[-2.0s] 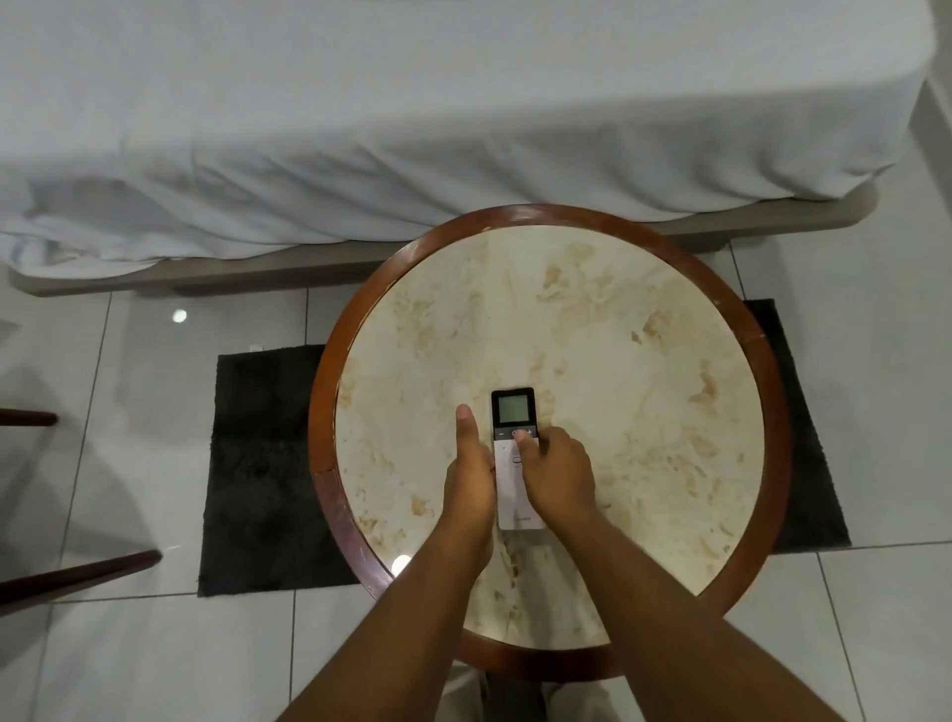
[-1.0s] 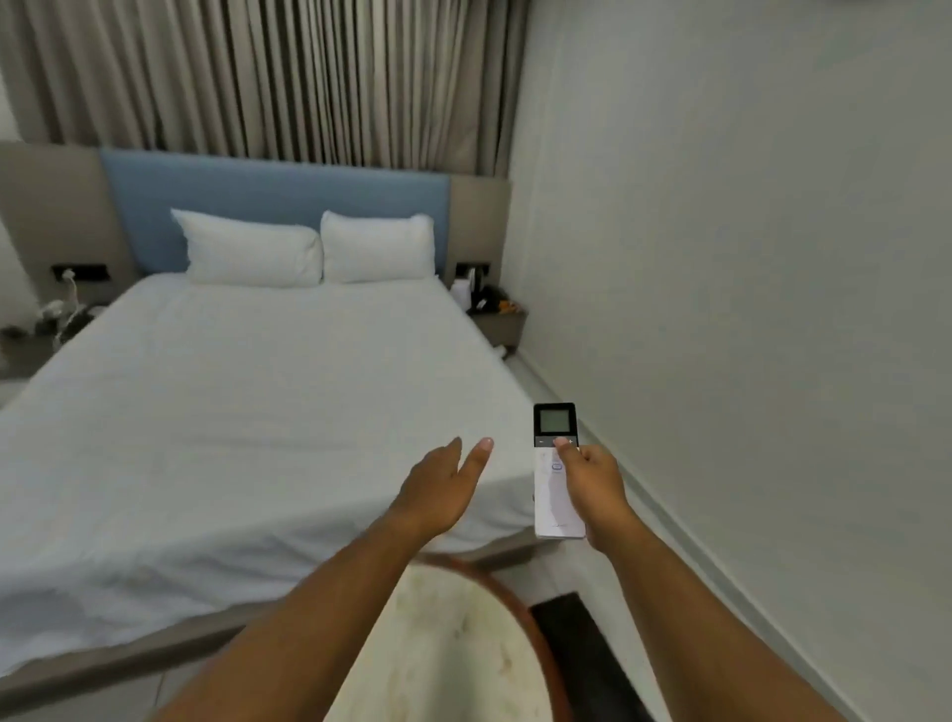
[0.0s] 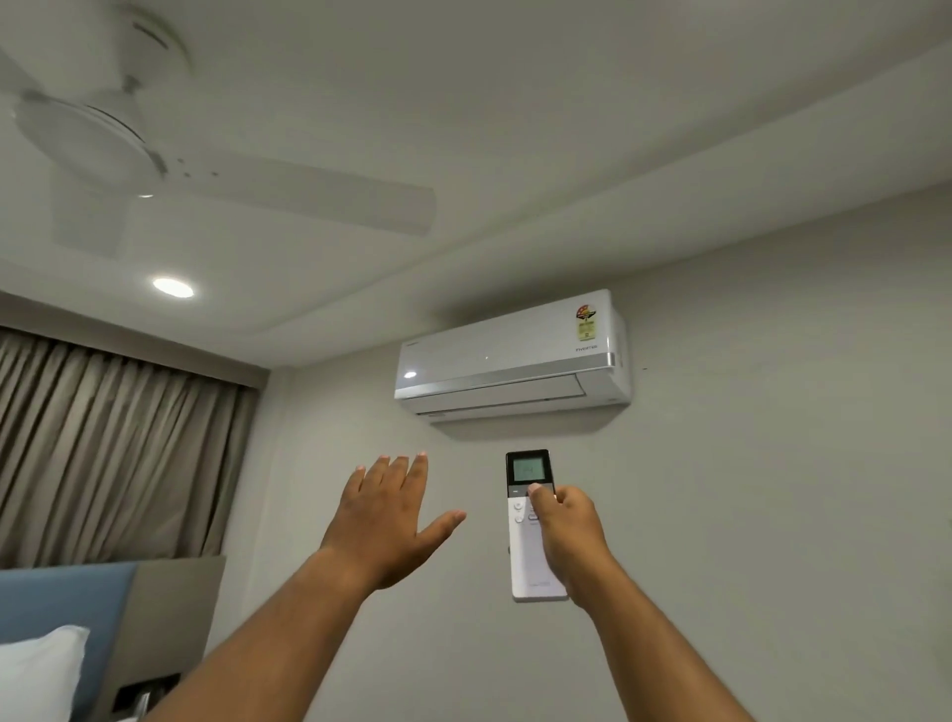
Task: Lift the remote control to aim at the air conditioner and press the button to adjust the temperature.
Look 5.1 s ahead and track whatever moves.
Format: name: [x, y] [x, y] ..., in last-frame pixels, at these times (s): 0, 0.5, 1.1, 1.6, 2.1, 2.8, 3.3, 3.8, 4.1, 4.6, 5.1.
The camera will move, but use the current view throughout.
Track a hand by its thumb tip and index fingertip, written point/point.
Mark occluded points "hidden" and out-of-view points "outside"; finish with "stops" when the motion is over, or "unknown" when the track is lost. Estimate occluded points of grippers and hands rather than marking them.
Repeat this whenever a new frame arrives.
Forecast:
white air conditioner remote with black display end: [535, 524] [541, 539] [546, 530] [560, 511] [569, 512] [568, 518] [562, 512] [554, 510] [553, 508] [548, 503] [547, 497]
left hand: [457, 509]/[421, 447] [466, 527]/[434, 462] [472, 525]/[437, 459] [472, 505]/[427, 435] [480, 490]/[430, 419] [479, 509]/[430, 440] [476, 515]/[429, 445] [477, 513]/[432, 441] [473, 510]/[427, 438] [466, 506]/[419, 439] [465, 490]/[418, 432]
right hand: [538, 487]/[536, 507] [539, 508]/[537, 513] [547, 513]/[540, 509] [559, 493]/[551, 491] [567, 493]/[561, 492] [569, 506]/[557, 507] [562, 501]/[550, 504] [554, 497]/[543, 501] [551, 493]/[541, 497] [546, 485]/[540, 488] [545, 481]/[538, 483]

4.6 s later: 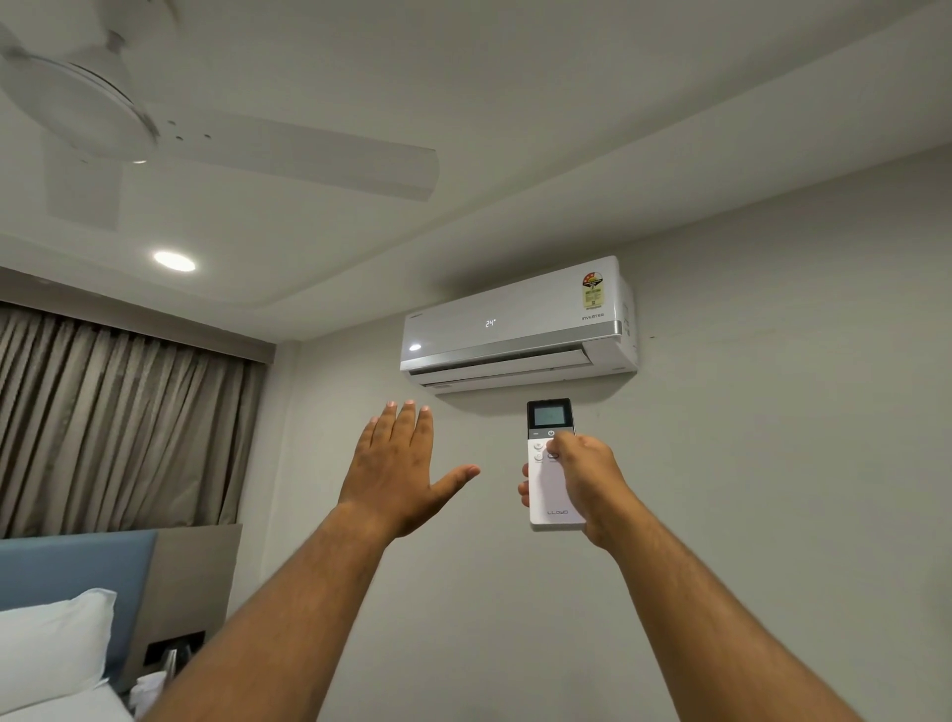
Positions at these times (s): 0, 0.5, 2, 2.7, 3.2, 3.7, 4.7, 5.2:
left hand: [471, 466]/[423, 402] [470, 450]/[422, 395] [469, 445]/[425, 391] [467, 441]/[423, 389] [471, 445]/[426, 394] [475, 455]/[433, 399] stops

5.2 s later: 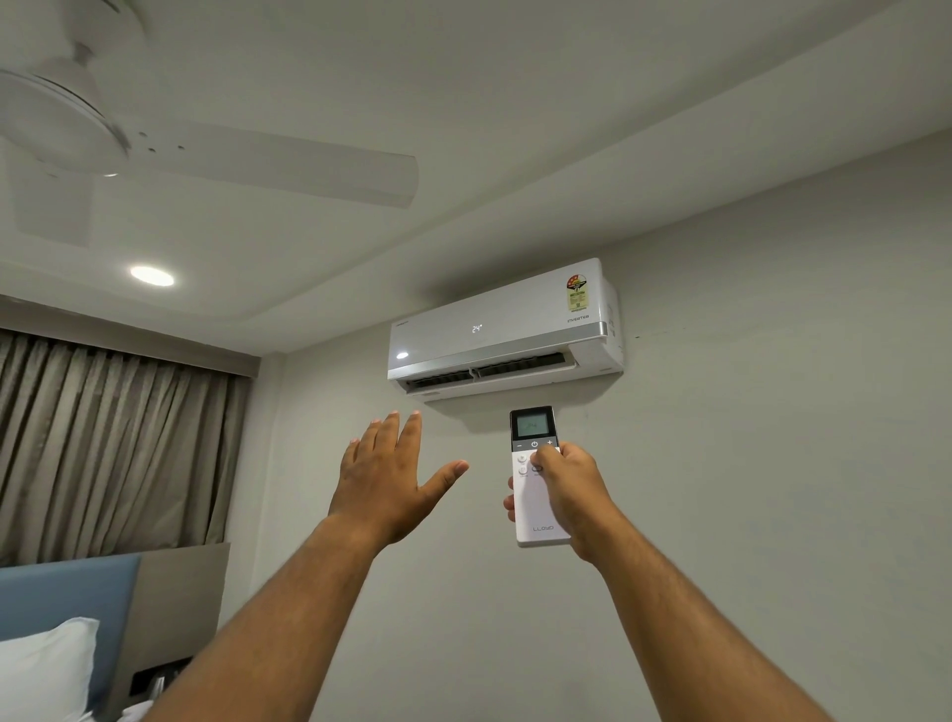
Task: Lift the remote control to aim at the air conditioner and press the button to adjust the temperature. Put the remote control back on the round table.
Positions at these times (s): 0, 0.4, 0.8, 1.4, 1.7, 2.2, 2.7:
white air conditioner remote with black display end: [538, 475] [536, 483] [528, 482] [473, 496] [328, 605] outside hidden
left hand: [457, 464]/[412, 410] [451, 464]/[405, 410] [448, 468]/[403, 414] [384, 443]/[364, 438] [275, 581]/[290, 592] outside unknown
right hand: [536, 452]/[530, 457] [534, 464]/[526, 465] [538, 464]/[521, 470] [491, 487]/[470, 489] [348, 588]/[321, 601] outside outside

